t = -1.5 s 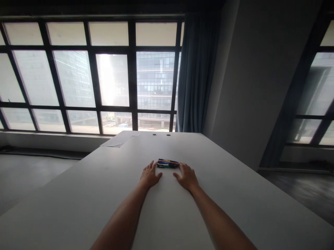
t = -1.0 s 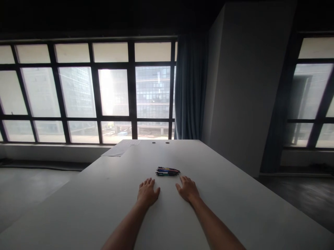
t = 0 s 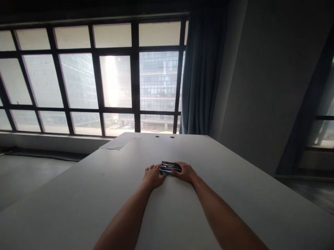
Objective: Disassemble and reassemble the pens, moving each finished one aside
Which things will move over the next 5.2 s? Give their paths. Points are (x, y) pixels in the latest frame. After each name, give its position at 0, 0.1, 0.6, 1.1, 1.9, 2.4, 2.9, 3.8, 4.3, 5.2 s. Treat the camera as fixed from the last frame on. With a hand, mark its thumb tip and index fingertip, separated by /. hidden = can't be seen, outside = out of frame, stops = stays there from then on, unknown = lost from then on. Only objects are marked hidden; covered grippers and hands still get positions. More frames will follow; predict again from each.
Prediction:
green and black pen: hidden hidden hidden (170, 175) (173, 177) (174, 184) (175, 184) (173, 182) (173, 180) (174, 184)
left hand: (165, 175)/(162, 164) (165, 175)/(161, 164) (162, 175)/(160, 166) (160, 175)/(158, 176) (169, 185)/(170, 178) (167, 188)/(173, 185) (171, 187)/(175, 185) (166, 182)/(167, 178) (163, 182)/(165, 182) (170, 186)/(170, 184)
right hand: (172, 171)/(174, 163) (172, 172)/(173, 164) (173, 176)/(178, 163) (181, 178)/(184, 176) (184, 179)/(183, 180) (182, 182)/(181, 185) (180, 184)/(180, 189) (183, 186)/(179, 183) (184, 183)/(182, 181) (185, 186)/(182, 182)

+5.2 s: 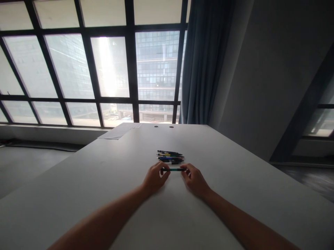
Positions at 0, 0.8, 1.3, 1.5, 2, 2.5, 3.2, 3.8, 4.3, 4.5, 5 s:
green and black pen: (173, 169) (172, 165) (173, 167) (173, 167) (173, 168) (172, 168) (173, 168) (165, 172) (164, 174) stops
left hand: (168, 171)/(168, 170) (165, 167)/(166, 164) (165, 167)/(166, 166) (169, 170)/(168, 167) (171, 171)/(168, 169) (166, 163)/(162, 176) (167, 166)/(167, 166) (175, 176)/(175, 174) (173, 175)/(170, 176) stops
right hand: (183, 171)/(180, 167) (182, 169)/(181, 165) (182, 171)/(180, 168) (183, 171)/(180, 169) (184, 168)/(180, 165) (184, 164)/(181, 166) (182, 170)/(179, 168) (179, 170)/(179, 180) (176, 172)/(178, 182) (176, 173)/(178, 182) (176, 174)/(178, 179)

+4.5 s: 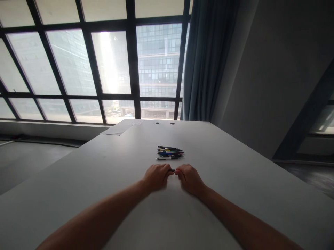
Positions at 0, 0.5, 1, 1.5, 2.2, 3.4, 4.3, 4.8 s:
right hand: (175, 168)/(177, 177) (175, 170)/(177, 174) (176, 166)/(177, 172) (176, 168)/(175, 171) (176, 169)/(175, 168) (179, 170)/(178, 169) (182, 166)/(180, 166) (182, 167)/(181, 166)

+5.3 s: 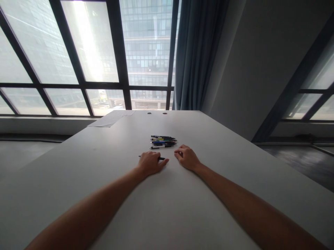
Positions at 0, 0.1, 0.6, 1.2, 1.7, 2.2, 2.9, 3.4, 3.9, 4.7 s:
left hand: (168, 159)/(158, 163) (168, 159)/(158, 163) (167, 159)/(158, 162) (166, 159)/(158, 162) (169, 158)/(157, 163) (169, 159)/(157, 164) (167, 158)/(158, 163) (161, 156)/(164, 154) (166, 158)/(166, 158) (166, 158)/(165, 160)
right hand: (176, 153)/(174, 154) (175, 154)/(174, 153) (180, 155)/(174, 151) (180, 153)/(176, 153) (181, 154)/(176, 150) (183, 152)/(180, 151) (168, 159)/(165, 159) (173, 153)/(169, 153) (170, 157)/(165, 155) (171, 155)/(170, 159)

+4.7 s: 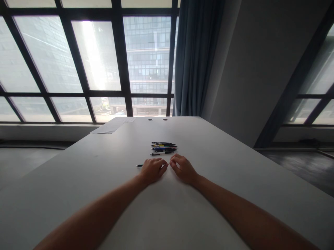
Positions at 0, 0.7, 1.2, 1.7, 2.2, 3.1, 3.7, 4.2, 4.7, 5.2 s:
thin ink refill: hidden hidden hidden hidden hidden hidden (168, 165) (169, 162) (171, 157) (168, 158)
left hand: (167, 165)/(166, 167) (166, 165)/(167, 165) (166, 166)/(166, 166) (165, 165)/(166, 164) (166, 165)/(166, 164) (163, 167)/(167, 165) (169, 165)/(166, 166) (166, 164)/(166, 165) (165, 161)/(165, 162) (160, 157)/(161, 155)
right hand: (171, 162)/(171, 166) (170, 165)/(170, 165) (172, 165)/(172, 165) (179, 159)/(176, 152) (172, 162)/(171, 164) (179, 159)/(179, 160) (178, 157)/(175, 158) (172, 160)/(172, 162) (180, 154)/(178, 156) (176, 160)/(176, 161)

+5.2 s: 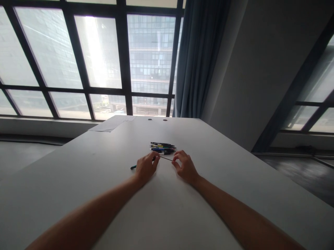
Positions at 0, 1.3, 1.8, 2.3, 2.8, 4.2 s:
green and black pen: (144, 164) (146, 164) (147, 162) (151, 162) (153, 162) (157, 160)
thin ink refill: (166, 158) (166, 162) (170, 162) (170, 162) (169, 161) (173, 164)
right hand: (174, 161)/(174, 162) (171, 164)/(171, 165) (174, 164)/(174, 166) (174, 163)/(174, 165) (174, 163)/(174, 164) (182, 157)/(178, 155)

